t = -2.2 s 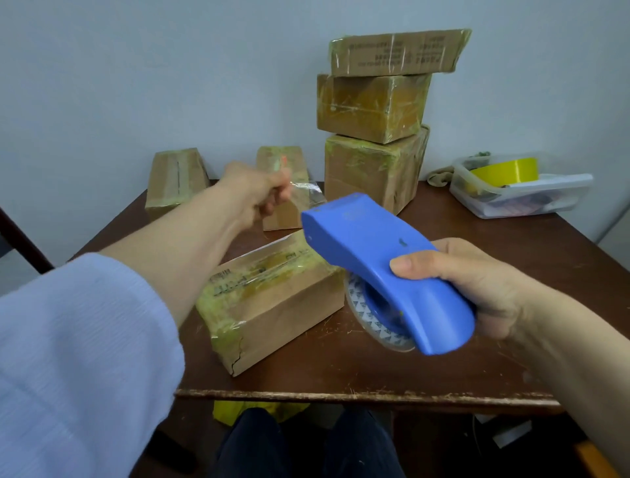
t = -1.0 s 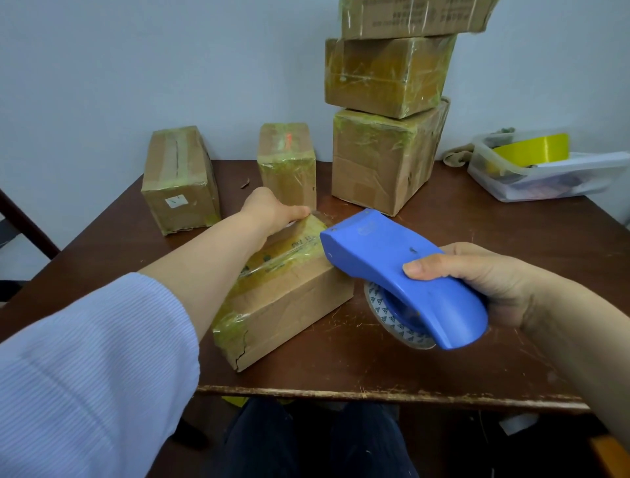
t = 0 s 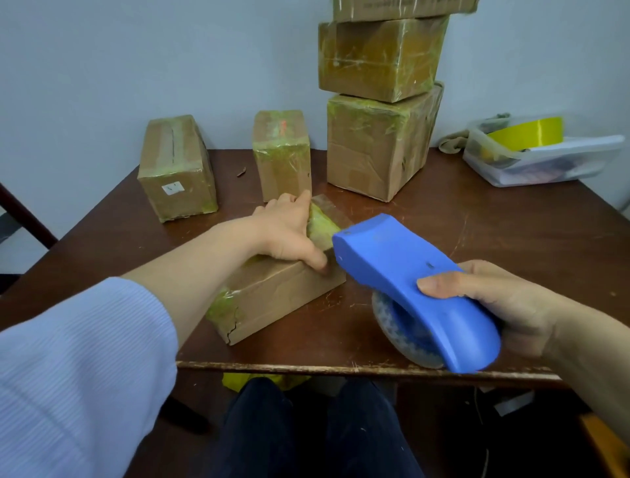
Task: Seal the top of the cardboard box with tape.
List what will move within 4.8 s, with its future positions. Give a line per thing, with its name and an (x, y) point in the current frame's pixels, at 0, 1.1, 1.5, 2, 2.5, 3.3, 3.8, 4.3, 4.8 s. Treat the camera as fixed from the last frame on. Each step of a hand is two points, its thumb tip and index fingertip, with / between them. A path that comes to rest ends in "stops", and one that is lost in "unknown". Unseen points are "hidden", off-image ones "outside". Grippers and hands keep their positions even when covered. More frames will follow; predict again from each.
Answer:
blue tape dispenser: (413, 291) (369, 292) (375, 280) (416, 215) (406, 219) stops
small cardboard box with yellow tape and barcode: (274, 274) (264, 273) (265, 274) (276, 280) (273, 283) (289, 282) (291, 265) (251, 213) (278, 216)
left hand: (326, 267)/(311, 185) (347, 251)/(312, 197) (351, 263)/(312, 199) (364, 249)/(297, 184) (319, 211)/(280, 223) (295, 201)/(261, 231) (276, 196)/(271, 194) (266, 199)/(244, 170) (277, 188)/(242, 152)
right hand: (441, 319)/(408, 314) (386, 260)/(396, 294) (361, 261)/(383, 289) (400, 253)/(436, 244) (329, 214)/(335, 244) (299, 198)/(329, 225) (312, 184)/(320, 198) (316, 192)/(330, 156) (335, 173)/(349, 133)

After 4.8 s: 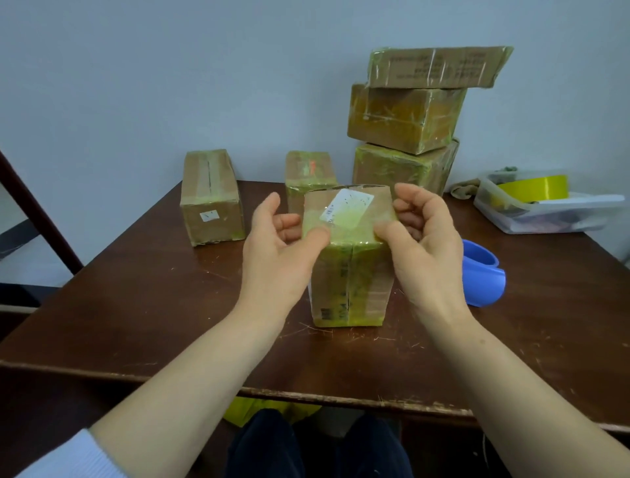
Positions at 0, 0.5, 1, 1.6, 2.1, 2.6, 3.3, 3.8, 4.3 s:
small cardboard box with yellow tape and barcode: (349, 256) (359, 260) (360, 261) (360, 262) (361, 260) (363, 260) (361, 258) (369, 269) (343, 315)
left hand: (325, 227)/(294, 193) (336, 200)/(333, 205) (341, 195)/(330, 239) (360, 224)/(367, 207) (346, 245)/(352, 220) (354, 242)/(360, 223) (349, 240)/(352, 213) (331, 204)/(334, 184) (308, 232)/(310, 236)
right hand: (378, 217)/(393, 185) (408, 203)/(393, 207) (404, 212)/(397, 195) (374, 249)/(366, 221) (405, 247)/(390, 225) (414, 253)/(401, 237) (405, 247)/(401, 219) (386, 194)/(391, 166) (299, 266)/(303, 236)

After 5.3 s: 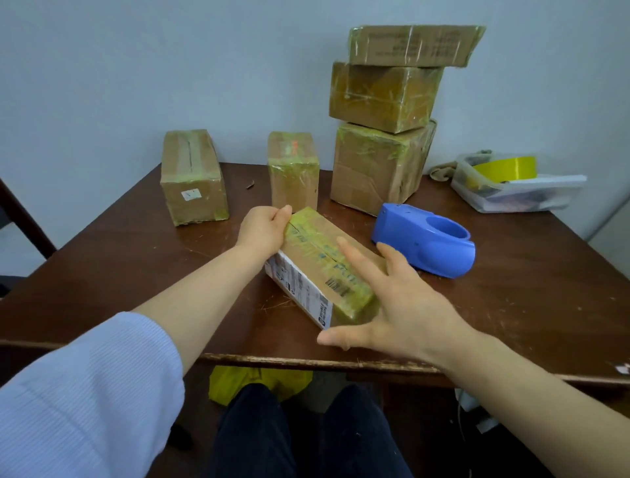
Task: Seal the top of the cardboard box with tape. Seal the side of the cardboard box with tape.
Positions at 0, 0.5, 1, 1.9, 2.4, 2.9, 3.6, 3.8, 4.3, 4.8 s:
small cardboard box with yellow tape and barcode: (325, 271) (309, 161) (283, 111) (300, 124) stops
long cardboard box with black print and white label: (193, 177) (193, 177) (193, 177) (195, 170) (198, 184) (256, 231) (299, 257) (301, 257) (305, 239) (297, 258)
left hand: (286, 203)/(282, 230) (287, 129)/(243, 118) (270, 104)/(284, 104) (193, 147)/(196, 138) (173, 187)/(184, 179) (260, 245)/(276, 229) (294, 259)/(292, 217) (293, 262)/(291, 217) (235, 194)/(226, 186) (236, 237)/(223, 204)
right hand: (322, 337)/(337, 240) (298, 197)/(321, 142) (273, 130)/(293, 96) (244, 167)/(219, 144) (222, 187)/(216, 174) (288, 207)/(301, 196) (365, 274)/(334, 220) (351, 282)/(330, 223) (367, 195)/(365, 207) (379, 251)/(363, 204)

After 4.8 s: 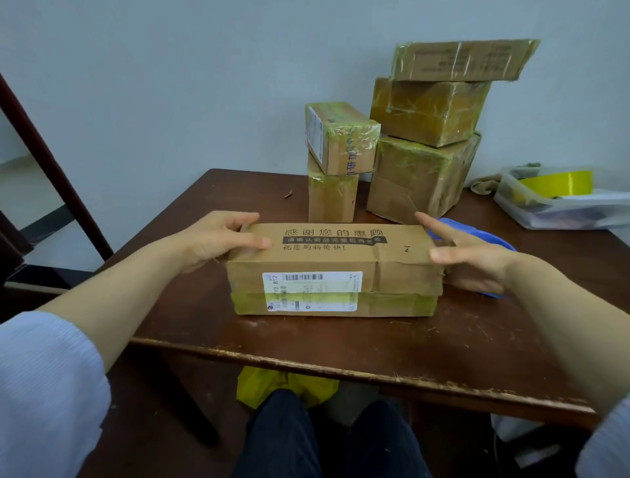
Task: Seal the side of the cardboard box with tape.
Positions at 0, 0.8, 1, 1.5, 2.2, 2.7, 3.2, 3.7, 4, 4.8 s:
blue tape dispenser: (471, 239) (471, 239) (471, 239) (471, 239) (471, 239) (471, 239) (471, 239) (468, 256) (518, 203) (434, 206)
long cardboard box with black print and white label: (335, 269) (340, 269) (340, 268) (343, 267) (345, 267) (340, 267) (340, 265) (341, 274) (344, 283) (344, 283)
left hand: (282, 246)/(267, 214) (306, 249)/(297, 214) (305, 243)/(303, 215) (320, 251)/(325, 222) (353, 285)/(349, 238) (331, 269)/(329, 231) (387, 290)/(379, 222) (401, 308)/(409, 240) (404, 195)/(407, 210) (374, 157)/(378, 175)
right hand: (424, 267)/(404, 218) (377, 249)/(384, 215) (371, 246)/(378, 220) (374, 238)/(373, 219) (404, 288)/(408, 246) (405, 245)/(406, 233) (457, 245)/(485, 219) (454, 266)/(488, 262) (539, 185)/(518, 194) (454, 181)/(432, 199)

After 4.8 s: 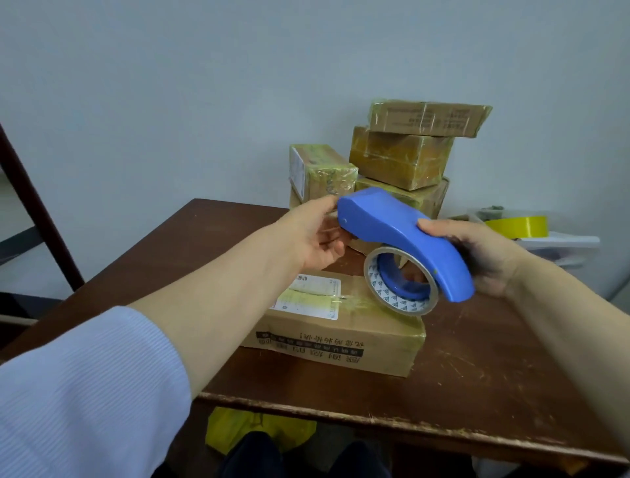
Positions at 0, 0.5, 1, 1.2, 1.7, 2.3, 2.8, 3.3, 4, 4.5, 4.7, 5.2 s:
blue tape dispenser: (404, 248) (317, 258) (277, 277) (256, 292) (266, 284) (243, 287) (245, 287) (250, 288) (297, 281) (292, 285) (294, 285) (312, 276)
left hand: (350, 201)/(353, 217) (270, 230)/(277, 215) (213, 225)/(208, 224) (211, 232)/(204, 236) (199, 258)/(187, 265) (216, 285)/(211, 293) (213, 278)/(201, 298) (210, 261)/(214, 263) (307, 286)/(294, 218) (232, 266)/(233, 237) (239, 255)/(232, 242) (242, 262)/(237, 257)
right hand: (420, 228)/(401, 243) (365, 240)/(332, 247) (321, 252)/(330, 270) (351, 264)/(346, 274) (303, 260)/(317, 268) (291, 266)/(308, 272) (287, 267)/(305, 272) (287, 262)/(310, 271) (328, 273)/(303, 231) (343, 274)/(298, 235) (338, 271)/(294, 232) (334, 266)/(290, 228)

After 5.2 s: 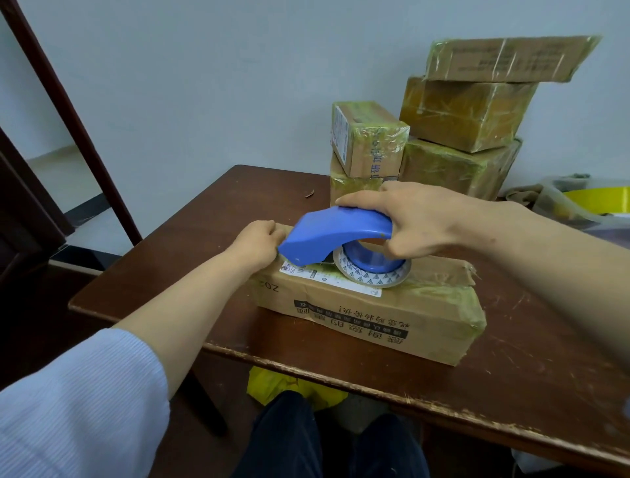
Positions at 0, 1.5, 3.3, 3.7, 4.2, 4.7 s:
blue tape dispenser: (349, 243) (502, 288) hidden (462, 182) (386, 232) (376, 241)
left hand: (279, 228)/(275, 223) (297, 216)/(289, 232) unknown
right hand: (376, 236)/(329, 192) (538, 327)/(467, 256) unknown

